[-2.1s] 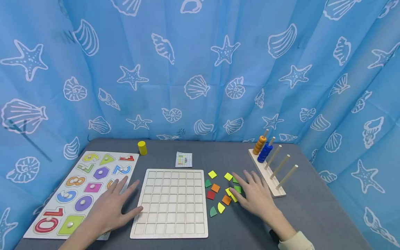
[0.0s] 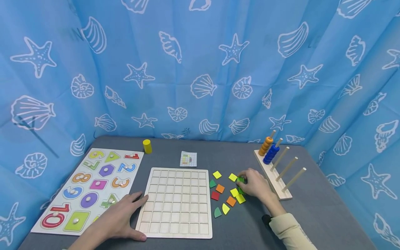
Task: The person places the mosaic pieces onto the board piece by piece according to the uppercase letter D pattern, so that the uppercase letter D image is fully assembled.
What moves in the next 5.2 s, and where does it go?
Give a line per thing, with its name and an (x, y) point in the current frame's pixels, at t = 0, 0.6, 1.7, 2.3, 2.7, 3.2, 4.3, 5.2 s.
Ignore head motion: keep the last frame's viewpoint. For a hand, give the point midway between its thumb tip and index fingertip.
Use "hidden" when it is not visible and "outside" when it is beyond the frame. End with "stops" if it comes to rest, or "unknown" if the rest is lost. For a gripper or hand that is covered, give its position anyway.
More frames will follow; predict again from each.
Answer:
light green square tile: (240, 180) (227, 175) (174, 174) (163, 178) stops
right hand: (241, 181) (228, 176) (175, 175) (163, 179) (163, 180) (163, 181) (175, 176) (223, 181)

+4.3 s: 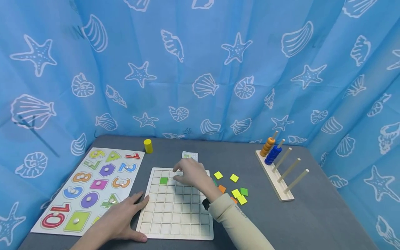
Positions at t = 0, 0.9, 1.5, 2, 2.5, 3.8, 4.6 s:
light green square tile: (244, 192) (244, 192) (244, 192) (244, 192) (244, 192) (231, 185) (201, 181)
right hand: (176, 176) (224, 182) (248, 196) (248, 196) (246, 195) (233, 187) (204, 182)

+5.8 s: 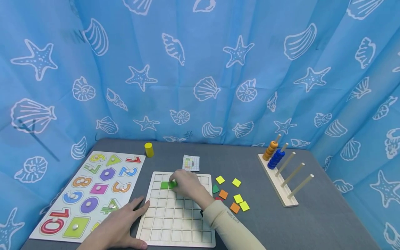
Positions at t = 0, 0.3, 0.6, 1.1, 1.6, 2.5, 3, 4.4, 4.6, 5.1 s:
yellow square tile: (220, 180) (220, 180) (220, 180) (220, 180) (220, 180) (220, 180) (220, 180) hidden (209, 178) (195, 177)
right hand: (174, 187) (175, 186) (175, 187) (174, 188) (188, 180) (220, 179) (221, 182) unknown

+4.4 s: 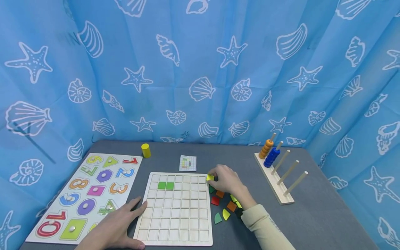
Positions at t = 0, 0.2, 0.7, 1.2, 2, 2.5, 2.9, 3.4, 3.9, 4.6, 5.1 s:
yellow square tile: hidden (206, 177) (192, 177) (182, 180) (178, 185) stops

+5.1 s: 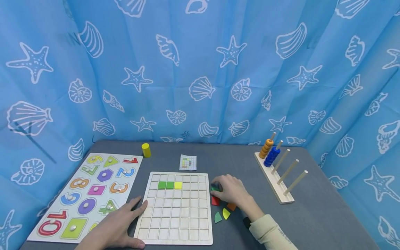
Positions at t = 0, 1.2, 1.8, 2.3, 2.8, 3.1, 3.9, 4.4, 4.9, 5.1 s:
dark green quarter-circle tile: (214, 188) (210, 187) (195, 189) (187, 192) (186, 192) stops
right hand: (214, 189) (211, 192) (195, 192) (187, 195) (185, 195) (185, 197) (189, 194) (208, 197) (215, 205) (217, 207)

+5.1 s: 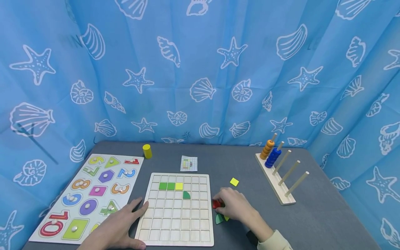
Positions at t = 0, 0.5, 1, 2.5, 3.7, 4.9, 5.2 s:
red square tile: (216, 203) (216, 205) (213, 202) (186, 202) stops
right hand: (218, 208) (218, 209) (214, 205) (188, 207) (187, 207) (216, 222) (220, 223)

